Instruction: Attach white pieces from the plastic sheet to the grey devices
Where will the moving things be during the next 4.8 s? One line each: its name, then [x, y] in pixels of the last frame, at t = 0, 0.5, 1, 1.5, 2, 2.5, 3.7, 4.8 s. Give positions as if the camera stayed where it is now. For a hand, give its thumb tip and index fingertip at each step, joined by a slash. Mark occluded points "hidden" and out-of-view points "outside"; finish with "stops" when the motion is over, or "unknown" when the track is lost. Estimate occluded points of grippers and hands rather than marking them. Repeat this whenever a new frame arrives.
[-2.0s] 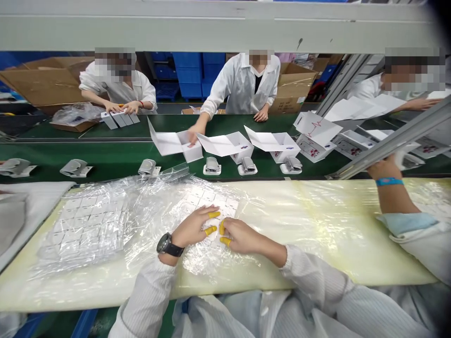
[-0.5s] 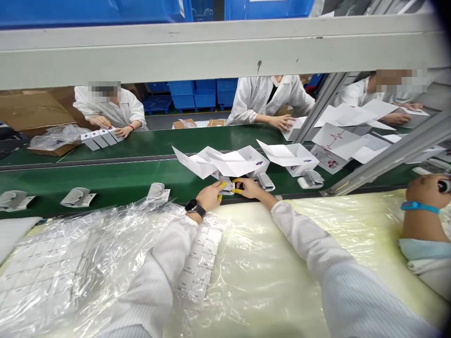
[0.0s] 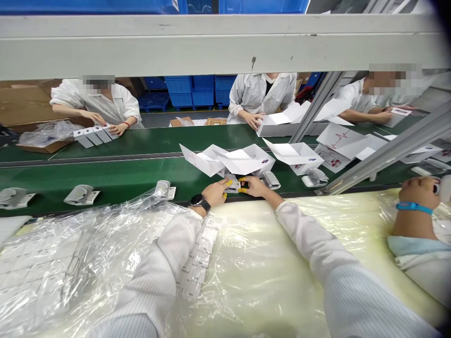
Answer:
small white square piece: hidden hidden [201, 238] [190, 233] [205, 229] [230, 210] [239, 186] hidden
grey device on white base: [232, 184] [242, 184] [235, 201] stops
grey device on white base: [163, 191] [163, 191] [163, 191] [163, 191] [163, 191] [163, 191] [237, 184] [334, 173]
left hand: [224, 195]/[233, 183] [234, 195]/[242, 181] [185, 241]/[193, 235] [186, 244]/[191, 231] [191, 244]/[194, 228] [226, 214]/[224, 218] [227, 196]/[237, 183] [182, 259]/[185, 242]
right hand: [239, 190]/[237, 183] [250, 185]/[247, 179] [208, 246]/[206, 242] [199, 240]/[195, 233] [202, 237]/[207, 232] [231, 219]/[229, 208] [241, 191]/[241, 187] [192, 251]/[191, 246]

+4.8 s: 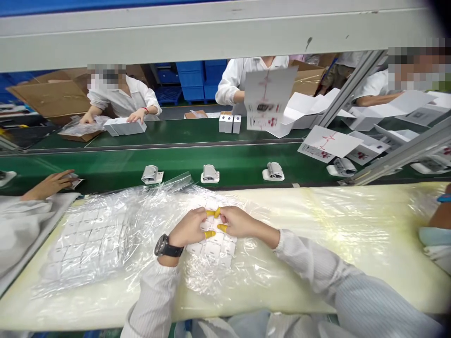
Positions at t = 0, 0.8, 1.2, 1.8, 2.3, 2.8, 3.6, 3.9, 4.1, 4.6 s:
small white square piece: [218, 221] [232, 201] [243, 186] [250, 172] [258, 173] [267, 173] [278, 170] [283, 170] [281, 171] [290, 170]
grey device on white base: [209, 174] [209, 174] [209, 174] [255, 165] [262, 166] [274, 166] [281, 168] [285, 168] [282, 168] [289, 169]
left hand: [213, 233]/[215, 220] [224, 202]/[225, 206] [236, 191]/[238, 183] [240, 182]/[245, 173] [248, 182]/[254, 173] [256, 183]/[262, 173] [266, 182]/[276, 172] [271, 181]/[282, 170] [271, 181]/[282, 169] [278, 180]/[291, 168]
right hand: [221, 227]/[221, 223] [235, 208]/[234, 200] [246, 192]/[249, 189] [254, 178]/[255, 176] [260, 177]/[263, 176] [269, 178]/[267, 173] [281, 178]/[280, 174] [285, 177]/[283, 174] [283, 175]/[281, 171] [293, 171]/[288, 168]

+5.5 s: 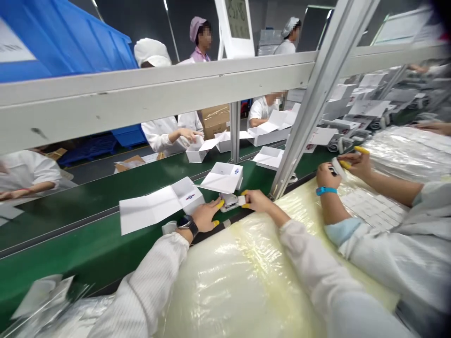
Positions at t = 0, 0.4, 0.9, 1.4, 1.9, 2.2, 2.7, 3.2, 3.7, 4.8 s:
small white square piece: [241, 200] [199, 228] [200, 220] [208, 218] [215, 213] hidden hidden hidden hidden hidden
grey device on white base: [230, 201] [258, 187] stops
grey device on white base: [170, 228] [187, 226] [195, 221] [201, 221] [207, 216] [211, 216] [215, 226] stops
left hand: [217, 223]/[225, 202] [183, 239]/[179, 221] [192, 232]/[190, 213] [202, 228]/[196, 216] [209, 223]/[202, 205] [210, 223]/[205, 209] [179, 254]/[182, 241] outside/[120, 331] outside outside
right hand: [244, 208]/[246, 203] [206, 237]/[208, 229] [202, 230]/[200, 219] [213, 223]/[209, 217] [216, 221]/[216, 216] [218, 214]/[215, 213] [226, 221]/[232, 222] outside outside outside

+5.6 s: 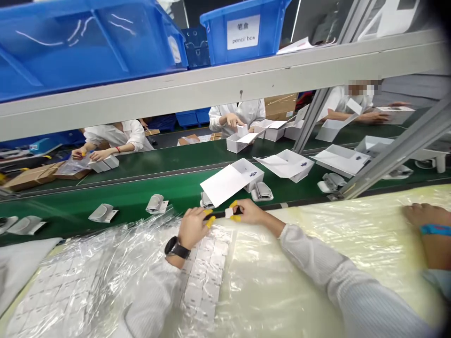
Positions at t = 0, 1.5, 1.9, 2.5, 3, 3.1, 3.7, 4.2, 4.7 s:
small white square piece: [229, 212] [242, 195] hidden hidden hidden hidden hidden hidden hidden
small white square piece: hidden hidden hidden [193, 286] [191, 303] [202, 271] [229, 227] [245, 192] [252, 191]
grey device on white base: [207, 199] [237, 196] [237, 208] stops
grey device on white base: [156, 204] [156, 204] [156, 204] [156, 204] [156, 204] [156, 204] [156, 204] [236, 192] [245, 190]
right hand: [230, 219]/[230, 211] [244, 196]/[242, 191] [234, 258]/[234, 258] [196, 295]/[199, 286] [185, 309]/[194, 303] [198, 280]/[202, 273] [230, 238]/[229, 226] [249, 197]/[250, 194] [253, 195]/[253, 192]

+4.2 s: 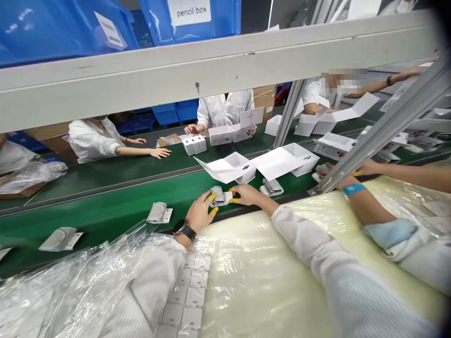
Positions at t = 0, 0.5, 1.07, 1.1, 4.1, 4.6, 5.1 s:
small white square piece: [228, 196] [235, 194] [245, 189] [245, 187] hidden hidden hidden
small white square piece: hidden hidden hidden hidden [208, 265] outside [101, 294]
grey device on white base: [218, 196] [229, 193] [240, 190] [240, 189] [285, 259] stops
left hand: [215, 209]/[216, 194] [224, 206]/[228, 191] [234, 203]/[239, 188] [234, 203]/[240, 188] unknown
right hand: [232, 201]/[234, 197] [237, 199]/[237, 195] [245, 190]/[244, 188] [245, 190]/[244, 187] [207, 278]/[210, 270] outside/[89, 324] [89, 306]/[108, 290]

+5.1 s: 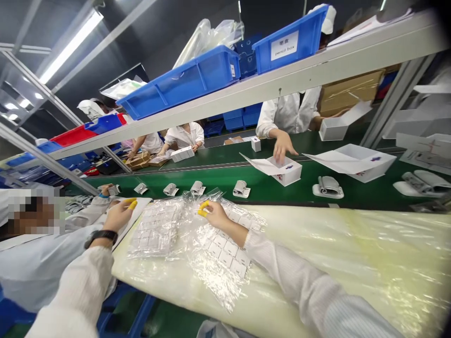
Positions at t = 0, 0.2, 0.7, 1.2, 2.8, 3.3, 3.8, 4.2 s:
small white square piece: [200, 209] [220, 217] [273, 205] [271, 190] hidden hidden hidden hidden
small white square piece: hidden hidden hidden hidden [256, 224] [252, 221] [248, 218] [245, 216]
left hand: [141, 203]/[141, 200] [200, 220]/[201, 209] [265, 207]/[269, 209] [261, 192]/[265, 180] [239, 230]/[241, 215] unknown
right hand: [196, 211]/[202, 210] [218, 223]/[221, 221] [275, 213]/[274, 205] [274, 195]/[278, 190] [266, 225]/[265, 225] [242, 226]/[245, 222] [243, 224]/[244, 217] [247, 222]/[247, 220]

